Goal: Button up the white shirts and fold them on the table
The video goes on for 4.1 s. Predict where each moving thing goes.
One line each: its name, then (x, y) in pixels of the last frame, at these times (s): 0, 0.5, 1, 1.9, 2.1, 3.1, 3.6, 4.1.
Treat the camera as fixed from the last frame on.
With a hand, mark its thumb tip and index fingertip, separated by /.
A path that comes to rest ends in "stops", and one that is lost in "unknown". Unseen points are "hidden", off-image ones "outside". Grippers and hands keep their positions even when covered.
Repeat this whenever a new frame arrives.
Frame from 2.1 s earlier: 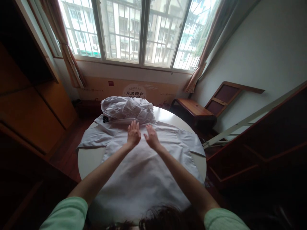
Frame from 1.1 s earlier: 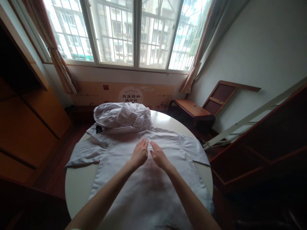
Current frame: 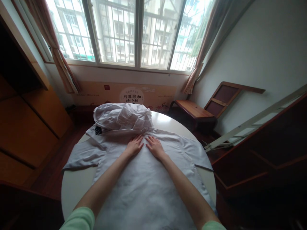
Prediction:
white long-sleeved shirt: (146, 176) (147, 174) (148, 173) (146, 187) (147, 192) (144, 183) (146, 193) (145, 195)
left hand: (140, 144)/(142, 138) (125, 141)/(126, 136) (146, 175)/(150, 163) (142, 204)/(143, 184) (137, 219)/(140, 195) unknown
right hand: (148, 145)/(148, 139) (171, 143)/(173, 137) (154, 176)/(151, 164) (157, 198)/(158, 180) (161, 208)/(160, 189) (186, 198)/(185, 183) (186, 197)/(186, 184) (211, 192)/(202, 184)

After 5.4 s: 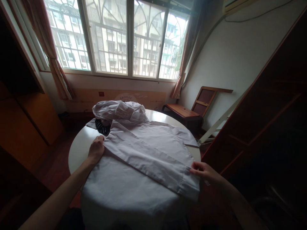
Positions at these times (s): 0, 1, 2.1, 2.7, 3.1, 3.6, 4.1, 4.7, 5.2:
white long-sleeved shirt: (145, 163) (146, 162) (144, 153) (143, 153) (143, 157) (145, 159) (145, 162) (147, 161) (147, 159)
left hand: (100, 144)/(105, 141) (101, 146)/(106, 143) (103, 146)/(106, 146) (103, 146)/(106, 148) (116, 127)/(116, 123) (124, 130)/(120, 125) (124, 130)/(121, 127) (142, 154)/(142, 144) (173, 194)/(176, 172)
right hand: (190, 170)/(195, 173) (190, 160)/(192, 163) (115, 120)/(117, 122) (117, 119)/(121, 120) (130, 129)/(133, 132) (168, 157)/(171, 159) (179, 166)/(182, 163) (167, 154)/(162, 148) (167, 153)/(162, 148)

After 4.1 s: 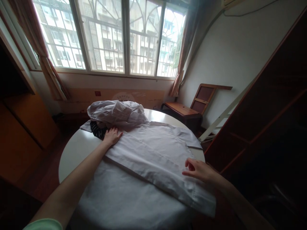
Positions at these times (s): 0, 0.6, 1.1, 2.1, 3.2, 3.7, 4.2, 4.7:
left hand: (122, 133)/(118, 129) (142, 159)/(142, 147) (179, 207)/(180, 180) (143, 159)/(144, 149) (120, 144)/(117, 138) (118, 140)/(119, 135) (115, 136)/(113, 131) (114, 136)/(112, 131)
right hand: (183, 171)/(185, 167) (169, 158)/(163, 152) (169, 157)/(163, 151) (169, 157)/(164, 152) (160, 201)/(153, 179) (179, 184)/(172, 169) (161, 176)/(156, 162) (169, 160)/(168, 150)

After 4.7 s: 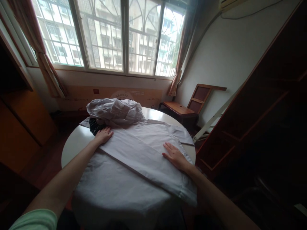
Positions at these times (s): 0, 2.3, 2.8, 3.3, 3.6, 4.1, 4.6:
left hand: (112, 132)/(110, 128) (101, 141)/(101, 145) (100, 146)/(102, 145) unknown
right hand: (163, 154)/(163, 145) (157, 151)/(152, 148) (150, 155)/(145, 149) (133, 170)/(130, 164) (116, 173)/(117, 173) (118, 180)/(121, 183) (165, 143)/(163, 138)

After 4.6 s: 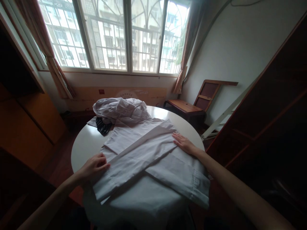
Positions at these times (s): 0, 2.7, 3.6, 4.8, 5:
left hand: (110, 165)/(103, 170) (108, 164)/(106, 164) (108, 164)/(106, 164) (110, 165)/(106, 170) (109, 165)/(105, 172)
right hand: (172, 141)/(170, 136) (183, 142)/(180, 135) (185, 137)/(182, 138) stops

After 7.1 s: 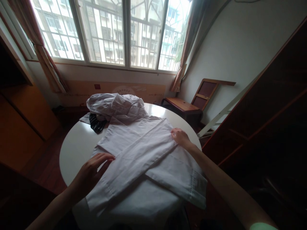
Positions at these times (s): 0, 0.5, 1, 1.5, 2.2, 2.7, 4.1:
white long-sleeved shirt: (142, 161) (142, 160) (141, 159) (140, 160) (142, 161) (141, 160) (153, 158)
left hand: (113, 163)/(115, 162) (119, 159)/(119, 155) (100, 174)/(94, 178) (89, 184)/(88, 187) (102, 169)/(103, 164) (124, 161)/(126, 148) (101, 175)/(101, 173)
right hand: (171, 134)/(169, 133) (154, 138)/(152, 133) (168, 128)/(168, 126) (180, 136)/(180, 136) (168, 134)/(169, 129) (165, 125)/(164, 121) (160, 123)/(162, 119)

